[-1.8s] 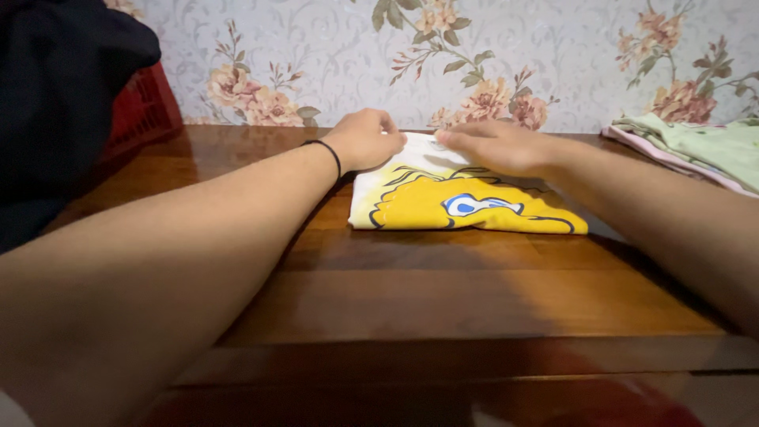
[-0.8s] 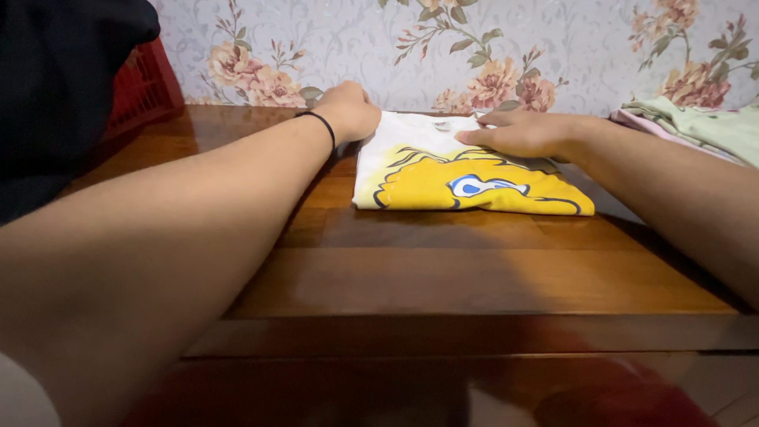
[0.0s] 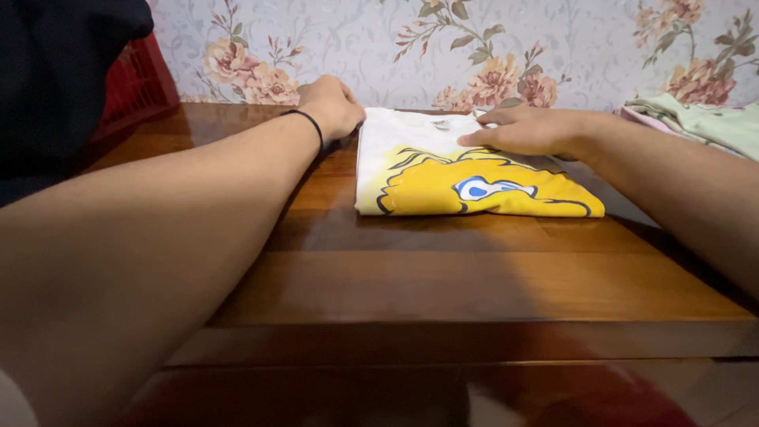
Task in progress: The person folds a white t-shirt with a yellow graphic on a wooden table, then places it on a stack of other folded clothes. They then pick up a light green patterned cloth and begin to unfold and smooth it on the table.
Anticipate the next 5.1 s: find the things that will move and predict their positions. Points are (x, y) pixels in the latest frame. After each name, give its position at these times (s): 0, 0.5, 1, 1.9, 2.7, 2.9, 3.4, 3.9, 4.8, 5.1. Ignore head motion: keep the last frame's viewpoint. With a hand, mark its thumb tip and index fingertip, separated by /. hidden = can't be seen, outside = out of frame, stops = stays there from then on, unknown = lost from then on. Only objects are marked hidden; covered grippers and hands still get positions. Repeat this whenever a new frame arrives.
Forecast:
left hand: (358, 116)/(353, 118) (360, 104)/(358, 109) (361, 93)/(354, 104) (354, 99)/(357, 84) (355, 96)/(356, 98) (355, 98)/(354, 96) (411, 106)/(415, 102) (419, 125)/(417, 118) (359, 126)/(338, 124) (360, 127)/(341, 123)
right hand: (465, 143)/(485, 121) (460, 138)/(482, 115) (456, 143)/(473, 118) (454, 146)/(473, 120) (454, 147)/(472, 122) (455, 147)/(473, 123) (448, 150)/(444, 122) (460, 125)/(472, 100) (475, 139)/(491, 127) (474, 140)/(492, 126)

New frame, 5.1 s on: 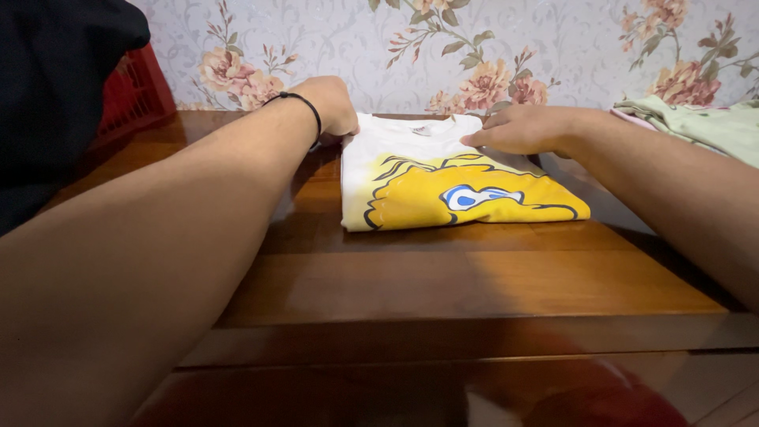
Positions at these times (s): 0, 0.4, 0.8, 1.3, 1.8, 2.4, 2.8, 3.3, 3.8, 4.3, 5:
white t-shirt with yellow graphic: (451, 177) (447, 176) (445, 173) (446, 175) (441, 177) (426, 175) (419, 172) (413, 174) (411, 173) (379, 167) (347, 168)
stack of folded green and pink clothes: (708, 127) (708, 127) (708, 127) (708, 127) (708, 127) (708, 127) (708, 127) (732, 150) (729, 158) (652, 154) (650, 200)
left hand: (354, 134)/(336, 130) (354, 134)/(330, 123) (358, 117)/(340, 122) (352, 114)/(352, 114) (405, 121)/(383, 112) (423, 143)/(395, 140) (430, 142)/(401, 134) (422, 151)/(393, 139) (416, 152)/(398, 134) (376, 120)/(361, 115) (307, 120)/(297, 118)
right hand: (467, 145)/(485, 130) (469, 144)/(485, 133) (470, 143)/(483, 134) (466, 146)/(481, 129) (426, 151)/(449, 124) (435, 145)/(452, 128) (456, 134)/(467, 118) (704, 169)/(721, 170) (594, 170)/(615, 184) (476, 147)/(493, 157) (405, 152)/(418, 131)

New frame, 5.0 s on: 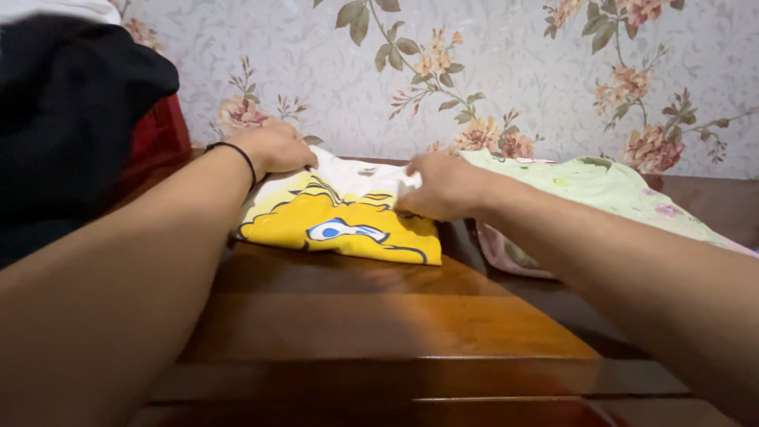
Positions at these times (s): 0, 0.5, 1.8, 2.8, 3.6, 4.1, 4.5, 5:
white t-shirt with yellow graphic: (344, 210) (385, 182) (589, 210) (602, 206) (595, 202) (591, 205) (589, 206) (586, 212)
left hand: (310, 165)/(300, 162) (351, 115)/(360, 121) (500, 172)/(503, 145) (604, 246)/(579, 227) (545, 213)/(522, 177) (531, 199)/(503, 181) (518, 193)/(498, 188) (502, 172)/(498, 146)
right hand: (398, 199)/(410, 180) (442, 148)/(432, 157) (622, 193)/(654, 176) (679, 221)/(684, 233) (557, 214)/(600, 195) (566, 227)/(600, 197) (564, 227)/(599, 199) (563, 231)/(594, 201)

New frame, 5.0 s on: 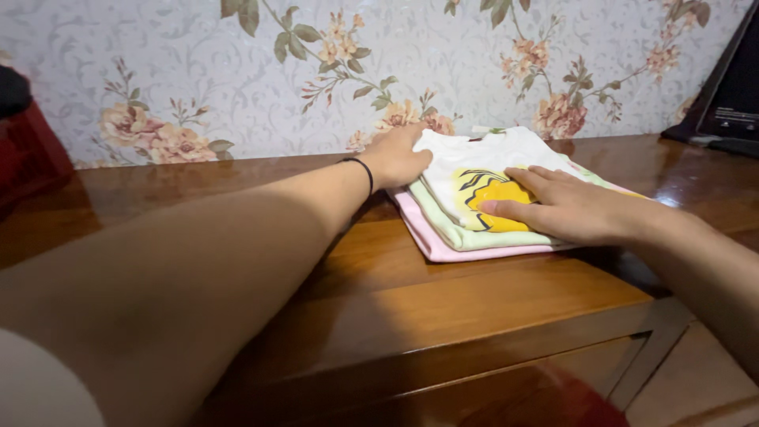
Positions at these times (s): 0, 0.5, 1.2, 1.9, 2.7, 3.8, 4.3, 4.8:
white t-shirt with yellow graphic: (512, 181) (512, 179) (505, 177) (517, 164) (519, 167) (593, 164) (621, 156) (660, 157)
stack of folded green and pink clothes: (510, 238) (510, 238) (510, 238) (531, 195) (530, 196) (602, 193) (632, 182) (659, 178)
left hand: (431, 151)/(425, 124) (416, 113)/(417, 118) (412, 170)/(398, 159) (416, 178)/(406, 164) (423, 182)/(413, 166) (424, 193)/(411, 173) (421, 191)/(409, 176) (420, 192)/(409, 180)
right hand: (490, 206)/(518, 170) (490, 207)/(518, 169) (480, 195)/(489, 143) (422, 208)/(424, 170) (431, 207)/(438, 173) (511, 195)/(504, 177) (553, 184)/(547, 158) (603, 180)/(600, 160)

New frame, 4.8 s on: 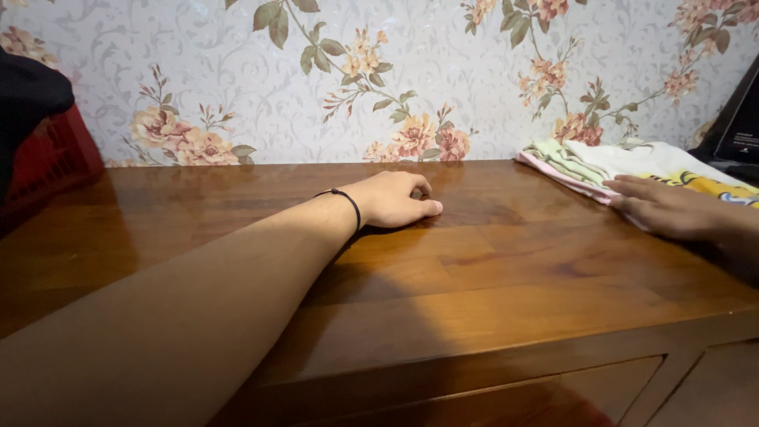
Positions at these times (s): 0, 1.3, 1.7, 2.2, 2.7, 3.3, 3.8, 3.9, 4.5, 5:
white t-shirt with yellow graphic: (676, 180) (642, 155) hidden hidden hidden hidden hidden hidden hidden hidden
stack of folded green and pink clothes: (676, 202) (618, 169) hidden hidden hidden hidden hidden hidden hidden hidden
left hand: (438, 210)/(425, 198) (438, 228)/(426, 213) (264, 195)/(250, 181) outside outside outside outside outside outside outside
right hand: (618, 201)/(614, 182) (438, 215)/(425, 192) (259, 178)/(246, 176) outside outside outside outside outside outside outside

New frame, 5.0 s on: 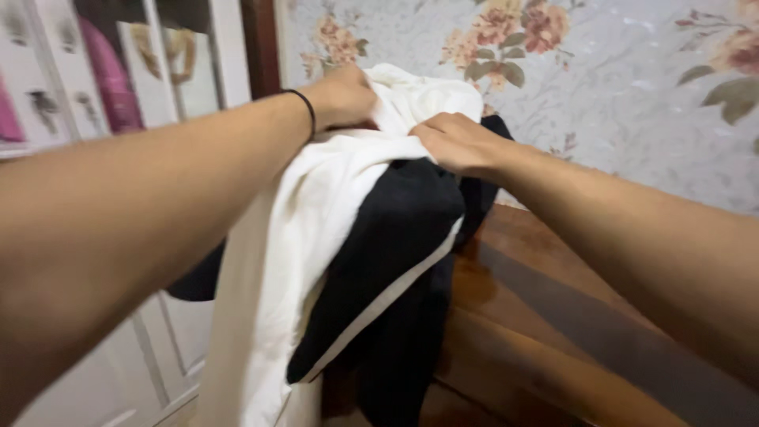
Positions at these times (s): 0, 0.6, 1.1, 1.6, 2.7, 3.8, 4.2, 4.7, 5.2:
long white garment: (320, 190) (311, 193) (317, 199) (324, 231) (300, 200) (305, 190) (305, 186) (299, 206) (312, 199)
light green patterned cloth: (330, 104) (346, 111) (315, 95) (472, 69) (470, 118) (437, 139) (509, 121) (456, 163) (476, 152)
left hand: (367, 103)/(371, 110) (335, 104)/(332, 113) (262, 37)/(258, 68) (457, 69)/(424, 83) (380, 109)/(380, 111) (367, 88)/(364, 80) (368, 85)/(362, 76) (380, 88)/(376, 80) (377, 100)/(387, 81)
right hand: (419, 132)/(411, 150) (408, 135)/(402, 153) (411, 134)/(405, 146) (401, 149)/(416, 140) (544, 58)/(502, 77) (412, 115)/(420, 102) (583, 78)/(549, 82) (555, 194)/(540, 209) (467, 100)/(459, 97)

